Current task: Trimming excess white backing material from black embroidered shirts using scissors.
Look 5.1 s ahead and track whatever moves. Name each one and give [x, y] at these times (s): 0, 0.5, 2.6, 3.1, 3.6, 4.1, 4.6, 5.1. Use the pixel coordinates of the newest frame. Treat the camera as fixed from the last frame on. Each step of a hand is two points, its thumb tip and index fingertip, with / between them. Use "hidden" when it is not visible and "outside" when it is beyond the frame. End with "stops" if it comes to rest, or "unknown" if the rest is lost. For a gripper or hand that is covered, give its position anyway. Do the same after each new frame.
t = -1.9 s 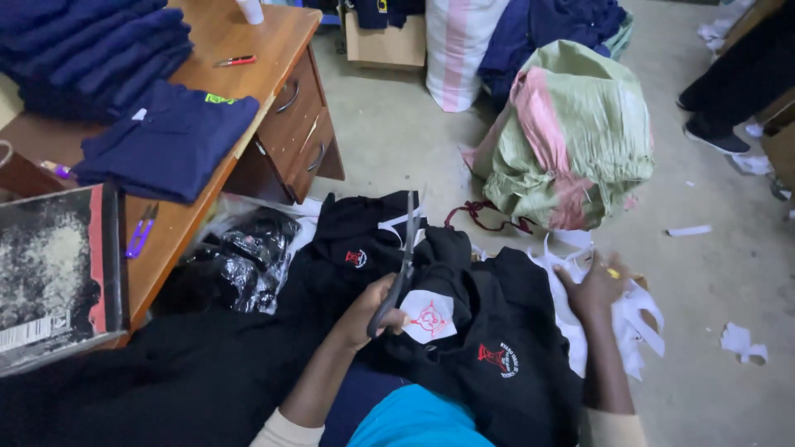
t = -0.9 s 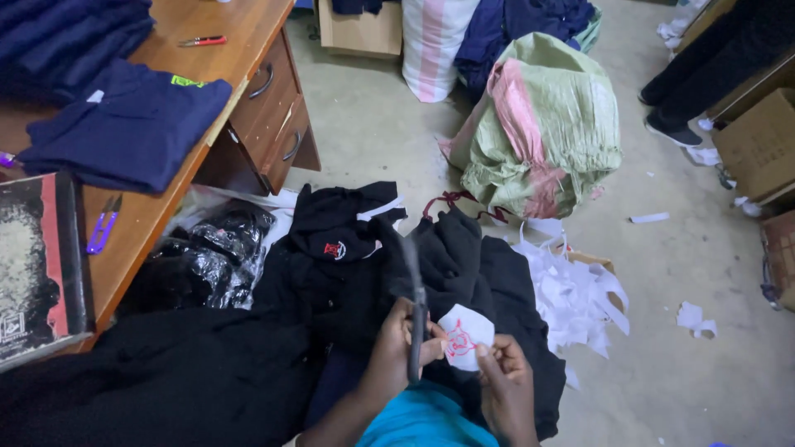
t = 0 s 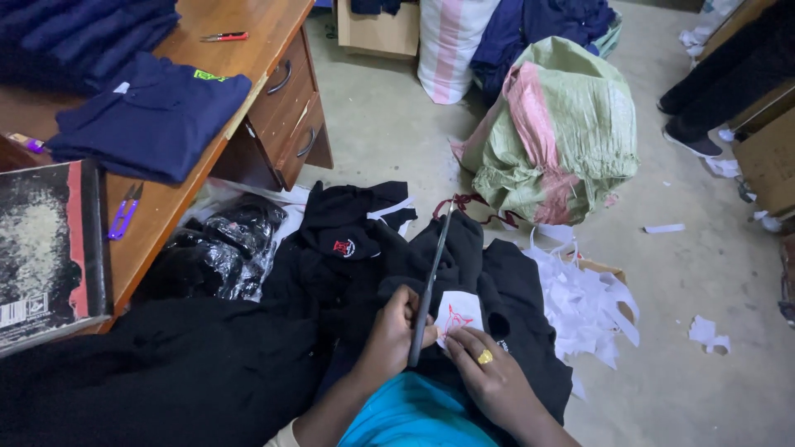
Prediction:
large black-handled scissors: [429, 292] [435, 348] hidden outside [111, 368] [453, 313] [385, 255] [435, 283]
black embroidered shirt: [437, 276] [421, 279] hidden outside hidden hidden hidden hidden
black embroidered shirt: [522, 310] [522, 310] [522, 310] [522, 310] [522, 310] [503, 311] [482, 300] [445, 311]
large white backing offcut: hidden hidden hidden hidden hidden hidden [459, 314] [468, 368]
small white backing scrap: hidden [453, 268] [467, 242] [472, 269] hidden hidden hidden hidden
left hand: [436, 331]/[423, 313] [417, 399]/[408, 380] unknown
right hand: [449, 363]/[446, 337] [474, 290]/[466, 285] [474, 248]/[474, 250] [478, 271]/[472, 275] [610, 305]/[639, 293] [539, 361]/[550, 363] [482, 362]/[477, 364] [482, 338]/[483, 352]

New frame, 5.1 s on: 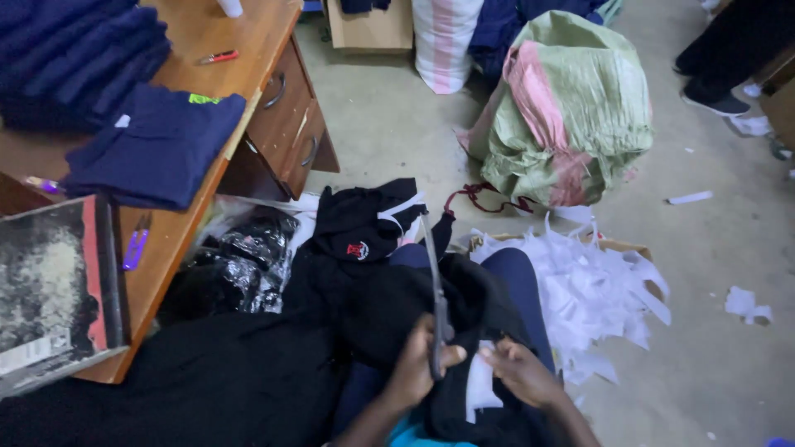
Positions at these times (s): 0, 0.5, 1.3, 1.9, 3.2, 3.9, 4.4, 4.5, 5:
large black-handled scissors: [439, 298] [443, 306] [512, 326] [459, 283] [465, 390] [478, 353] [456, 360] [447, 368] [444, 397]
black embroidered shirt: [447, 329] [425, 317] [446, 317] [481, 285] [480, 311] [450, 310] [453, 293] [460, 295] [460, 308]
large white backing offcut: [481, 382] [472, 372] [527, 314] [488, 359] [577, 295] [525, 318] [545, 342] [547, 362] [542, 369]
left hand: [459, 358]/[447, 339] [457, 359]/[446, 334] [506, 374]/[492, 332] [485, 335]/[470, 302] [430, 428]/[428, 406] [465, 411]/[454, 385] [419, 384]/[417, 369] [407, 371]/[408, 359] [413, 427]/[407, 406]
right hand: [494, 349]/[496, 363] [492, 348]/[498, 335] [566, 289]/[565, 290] [531, 329]/[538, 318] [577, 330]/[550, 334] [486, 368]/[510, 347] [583, 344]/[544, 318] [608, 328]/[538, 309] [540, 378]/[536, 359]

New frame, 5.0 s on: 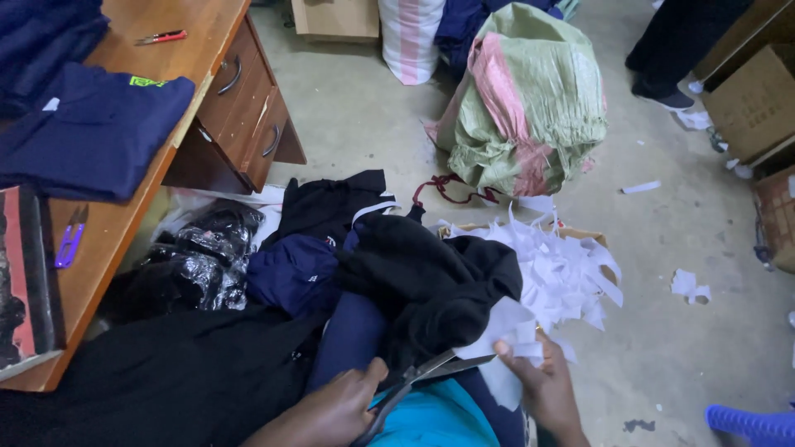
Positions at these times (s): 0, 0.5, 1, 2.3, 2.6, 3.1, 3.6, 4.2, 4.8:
large black-handled scissors: [412, 376] [428, 360] [411, 356] [428, 369] [428, 296] [443, 262] [432, 249] [433, 319] [431, 285]
black embroidered shirt: [429, 288] [427, 283] [431, 282] [427, 285] [436, 277] [448, 296] [456, 292] [444, 282] [448, 279]
large white backing offcut: [507, 345] [495, 356] [493, 379] [467, 351] [498, 345] hidden hidden hidden hidden
left hand: [381, 407]/[376, 387] [393, 397]/[388, 376] [359, 366]/[364, 353] [385, 401]/[385, 382] [438, 336]/[416, 306] [427, 304]/[428, 284] [427, 289]/[420, 272] [436, 374]/[430, 348] [453, 325]/[439, 308]
right hand: [506, 353]/[502, 335] [481, 366]/[487, 339] [523, 342]/[488, 334] [465, 368]/[467, 355] [512, 330]/[518, 334] [514, 274]/[542, 240] [467, 314]/[476, 316] [471, 303]/[476, 306] [478, 334]/[485, 343]

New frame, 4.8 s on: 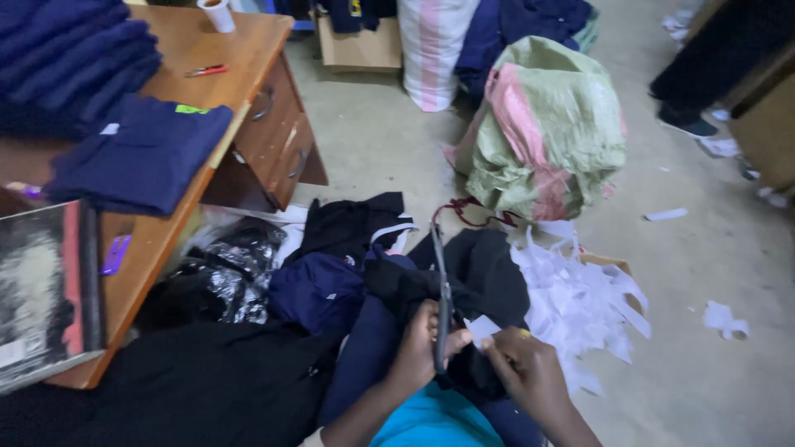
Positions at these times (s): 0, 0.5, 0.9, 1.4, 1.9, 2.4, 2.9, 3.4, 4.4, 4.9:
large black-handled scissors: [443, 298] [445, 299] [444, 382] [425, 386] [440, 362] [409, 271] [137, 314] [81, 304] [7, 291] [7, 291]
black embroidered shirt: [460, 292] [462, 293] [461, 295] [447, 293] [437, 290] [449, 295] [323, 325] outside hidden hidden
small white backing scrap: hidden hidden [513, 317] [493, 309] [466, 330] [492, 323] hidden hidden hidden hidden
left hand: [464, 337]/[450, 320] [473, 336]/[461, 314] [424, 406]/[415, 398] [407, 424]/[396, 426] [423, 410]/[412, 395] [425, 314]/[395, 289] [256, 366]/[243, 354] outside [166, 226]/[122, 209] [225, 255]/[230, 244]
right hand: [488, 347]/[495, 356] [506, 345]/[500, 358] [525, 322]/[515, 320] [502, 314]/[498, 328] [468, 337]/[455, 332] [496, 326]/[485, 319] [553, 293]/[555, 283] [502, 255]/[500, 251] [428, 312]/[431, 307] [425, 312]/[431, 314]

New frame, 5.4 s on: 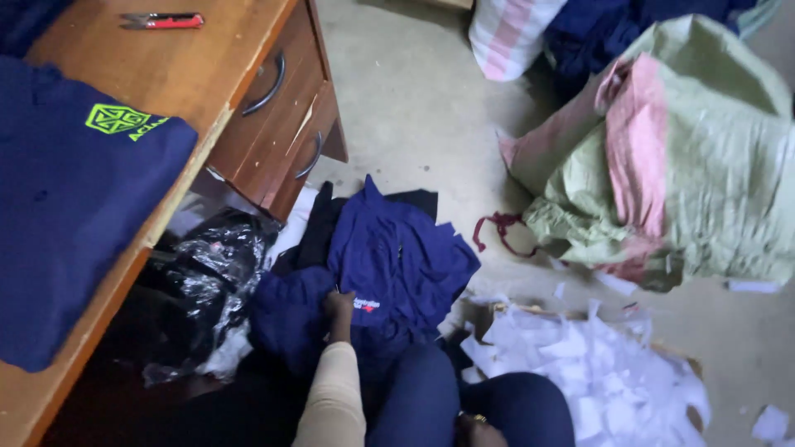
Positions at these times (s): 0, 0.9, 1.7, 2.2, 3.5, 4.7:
navy sweatshirt with white lettering: [397, 261] outside outside outside [480, 446] outside
left hand: [358, 288]/[342, 290] outside outside outside outside outside
right hand: [467, 420]/[466, 428] outside outside outside outside outside

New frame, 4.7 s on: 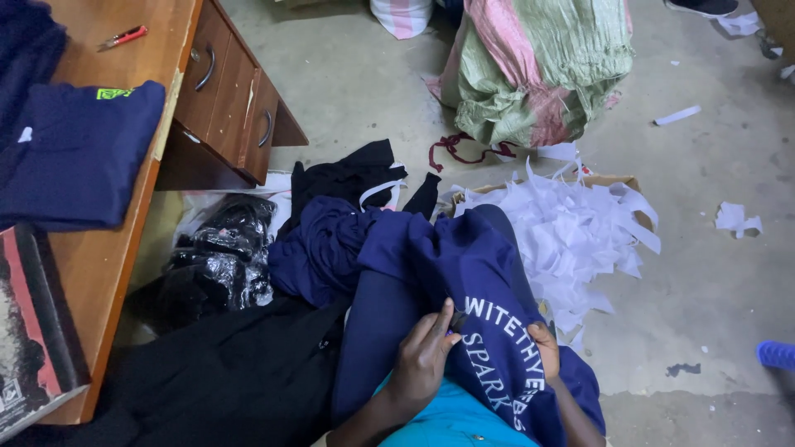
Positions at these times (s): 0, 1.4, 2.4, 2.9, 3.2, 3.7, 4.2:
purple thread snips: [455, 323] [466, 351] [481, 347] [490, 345] [485, 343] [493, 355] [494, 355]
left hand: [457, 340]/[452, 301] [482, 359]/[477, 326] [487, 362]/[481, 333] [493, 361]/[489, 333] [486, 359]/[481, 330] [494, 373]/[492, 343] [497, 371]/[493, 341]
right hand: [538, 354]/[512, 348] [520, 341]/[504, 329] [529, 332]/[515, 333] [527, 335]/[521, 346] [530, 332]/[529, 349] [527, 330]/[535, 349] [523, 327]/[538, 350]

